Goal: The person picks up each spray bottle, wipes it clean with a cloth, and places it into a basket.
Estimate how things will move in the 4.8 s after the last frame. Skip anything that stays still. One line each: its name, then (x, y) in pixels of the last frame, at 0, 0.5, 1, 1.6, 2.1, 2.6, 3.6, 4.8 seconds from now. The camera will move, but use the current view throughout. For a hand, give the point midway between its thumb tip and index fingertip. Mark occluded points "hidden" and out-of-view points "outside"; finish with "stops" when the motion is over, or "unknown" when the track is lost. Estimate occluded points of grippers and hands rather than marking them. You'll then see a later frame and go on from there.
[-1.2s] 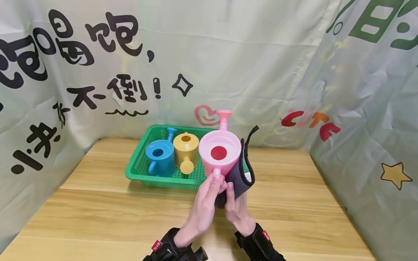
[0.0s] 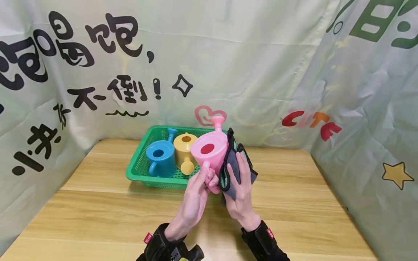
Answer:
pink watering can: (211, 152) (207, 160) (217, 162) (218, 161) (218, 160) (218, 158) (222, 161) (219, 172)
dark gray cloth: (236, 167) (231, 176) (240, 173) (241, 174) (242, 172) (243, 173) (252, 176) (252, 178)
left hand: (213, 174) (221, 178) (224, 185) (226, 185) (221, 184) (214, 183) (199, 184) (192, 169)
right hand: (229, 176) (232, 168) (242, 167) (242, 172) (241, 173) (244, 167) (255, 161) (258, 163)

